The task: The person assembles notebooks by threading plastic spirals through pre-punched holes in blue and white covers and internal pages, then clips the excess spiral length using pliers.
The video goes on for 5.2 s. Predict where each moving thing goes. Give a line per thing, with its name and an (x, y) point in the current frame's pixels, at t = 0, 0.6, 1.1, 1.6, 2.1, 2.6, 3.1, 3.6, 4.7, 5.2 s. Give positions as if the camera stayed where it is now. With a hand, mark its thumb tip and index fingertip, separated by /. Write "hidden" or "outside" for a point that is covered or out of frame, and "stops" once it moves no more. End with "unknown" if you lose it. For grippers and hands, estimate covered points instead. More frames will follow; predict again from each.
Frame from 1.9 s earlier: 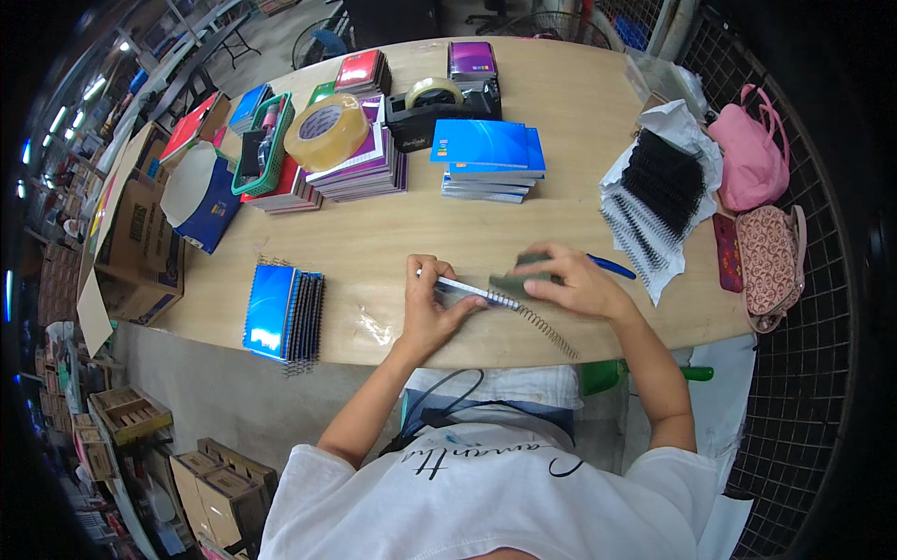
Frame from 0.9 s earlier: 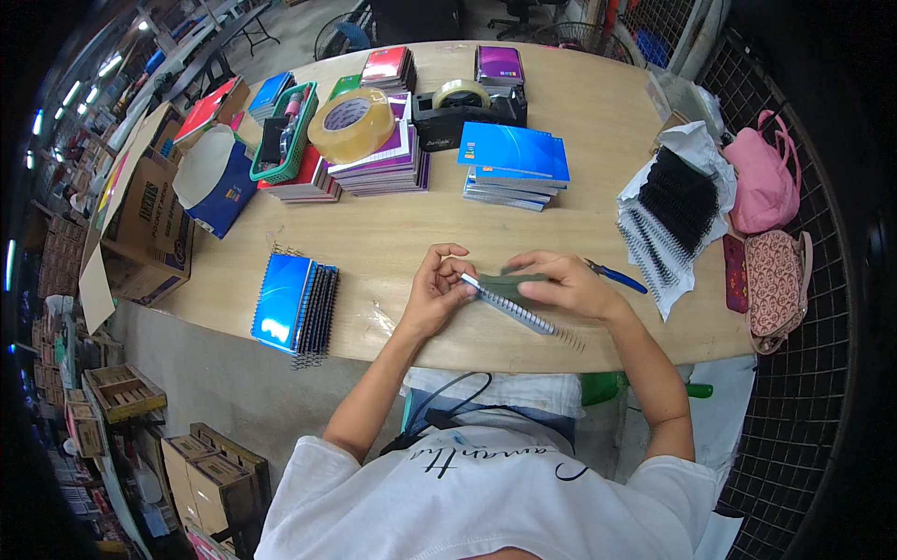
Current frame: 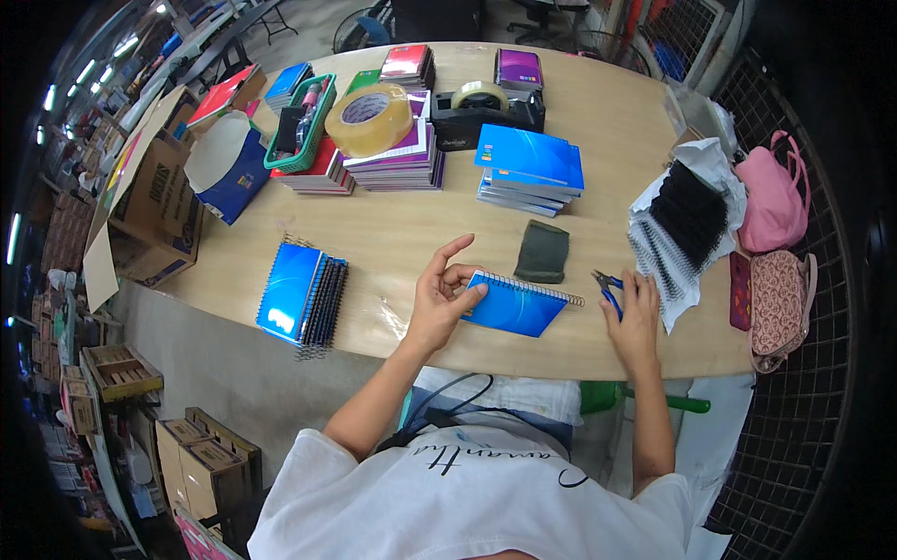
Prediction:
blue notebook: (514, 307) (525, 325) (501, 322) (294, 308) (289, 289) stops
blue notebook: (524, 151) (524, 151) (524, 151) (524, 151) (524, 151) (520, 150) (512, 316) stops
blue-handled pliers: (608, 290) (578, 272) (596, 290) (619, 254) (588, 300) (597, 281) stops
black spiral coil: (528, 287) (542, 309) (519, 303) (381, 293) (270, 282) stops
black spiral coil: hidden hidden hidden hidden hidden (631, 240) (627, 240) (588, 319) (578, 318) (586, 331)
left hand: (486, 292)/(469, 238) (502, 296)/(484, 235) (464, 300)/(457, 261) (320, 252)/(324, 252) (399, 173)/(396, 146) (476, 142)/(471, 107) (499, 313)/(493, 294) (508, 311)/(497, 298) (505, 307)/(492, 296) (524, 324)/(495, 298)
right hand: (605, 300)/(626, 266) (548, 289)/(541, 264) (592, 301)/(606, 274) (620, 264)/(634, 236) (595, 306)/(603, 280) (631, 246)/(638, 240) (628, 255)/(625, 242) (570, 325)/(567, 309) (555, 323)/(561, 311) (546, 281)/(542, 241)

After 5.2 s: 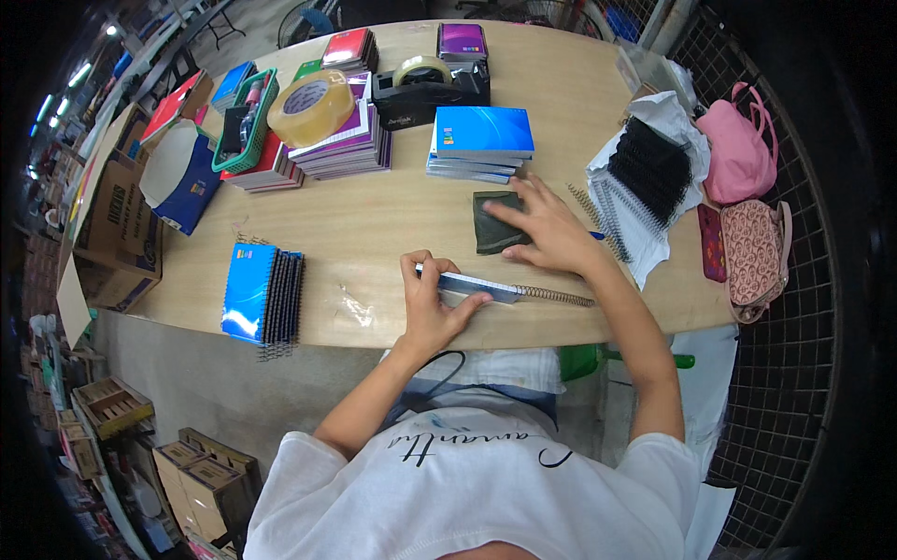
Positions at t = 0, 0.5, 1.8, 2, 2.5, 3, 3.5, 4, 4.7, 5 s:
blue notebook: (474, 287) (459, 286) (485, 287) (484, 288) (477, 291) (474, 286) (469, 290) (468, 298) (236, 276) (241, 296)
dark green rubber pad: (498, 223) (499, 279) (481, 257) (468, 255) (456, 234) stops
blue-handled pliers: (594, 235) (594, 235) (594, 235) (594, 235) (555, 244) (574, 219) (477, 221) (474, 226) (564, 243) (558, 248)
black spiral coil: (552, 295) (530, 306) (498, 284) (497, 284) (489, 272) (488, 262) (486, 272) (488, 280) (210, 264) (220, 292)
left hand: (486, 296)/(452, 273) (469, 291)/(432, 264) (444, 270)/(424, 233) (445, 270)/(424, 233) (437, 276)/(413, 232) (434, 270)/(408, 223) (433, 268)/(404, 217) (435, 272)/(407, 220) (214, 307)/(196, 288) (232, 321)/(218, 307)
right hand: (505, 250)/(495, 209) (516, 281)/(503, 263) (477, 261)/(474, 246) (475, 256)/(467, 244) (557, 255)/(559, 215) (575, 231)/(581, 203) (494, 256)/(476, 216) (483, 249)/(467, 232) (566, 252)/(572, 229) (564, 258)/(571, 234)

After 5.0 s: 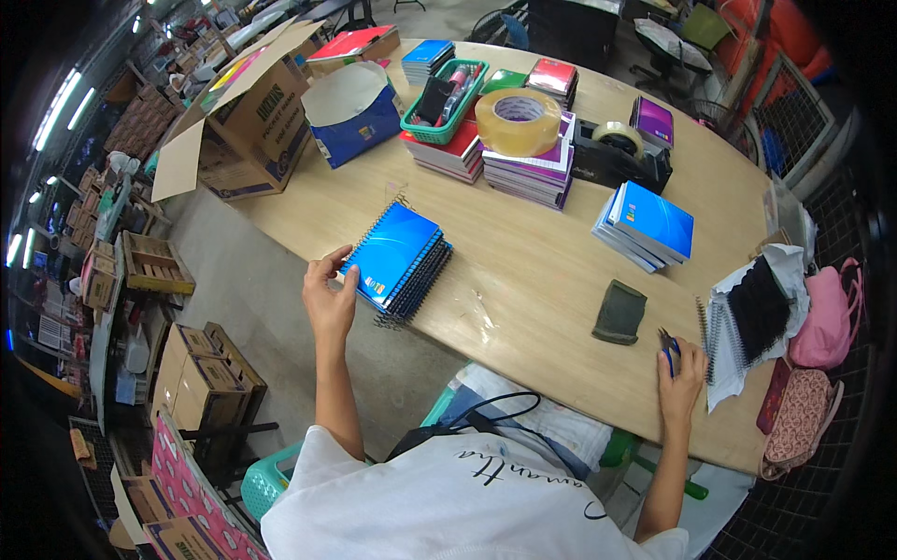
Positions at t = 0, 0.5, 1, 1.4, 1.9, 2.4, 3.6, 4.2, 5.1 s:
blue notebook: (657, 220) (657, 220) (655, 212) (651, 182) (622, 341) (622, 348) (597, 332) (606, 334) (582, 336)
dark green rubber pad: (619, 312) (619, 312) (619, 312) (619, 312) (619, 312) (619, 312) (619, 312) (619, 312) (634, 288)
black spiral coil: hidden hidden hidden hidden hidden (711, 314) (667, 359) (666, 360) (638, 377)
left hand: (355, 268)/(347, 248) (607, 216)/(591, 189) (632, 198)/(617, 182) (629, 173)/(612, 149) (595, 335)/(619, 313) (604, 341)/(613, 330) (587, 326)/(584, 312) (596, 325)/(590, 313) (580, 345)/(568, 319)
right hand: (664, 358)/(679, 340) (627, 319)/(633, 301) (701, 323)/(711, 318) (655, 351)/(679, 317) (640, 350)/(648, 336) (707, 327)/(713, 326) (656, 356)/(656, 345) (645, 357)/(649, 343) (618, 316)/(620, 289)

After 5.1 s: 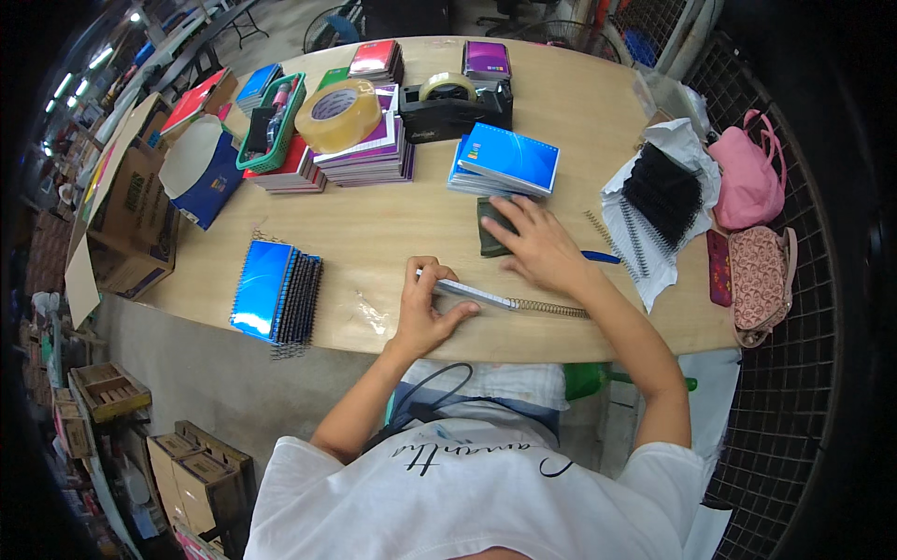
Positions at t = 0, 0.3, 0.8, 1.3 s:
blue notebook: (471, 293) (473, 292) (487, 295) (502, 297)
dark green rubber pad: (498, 225) (499, 235) (557, 295) (536, 277)
black spiral coil: (548, 308) (550, 308) (567, 333) (549, 322)
left hand: (474, 302)/(450, 282) (479, 298)/(452, 273) (495, 300)/(472, 276) (505, 301)/(481, 271)
right hand: (504, 258)/(495, 231) (508, 269)/(482, 249) (591, 300)/(554, 293) (553, 299)/(532, 289)

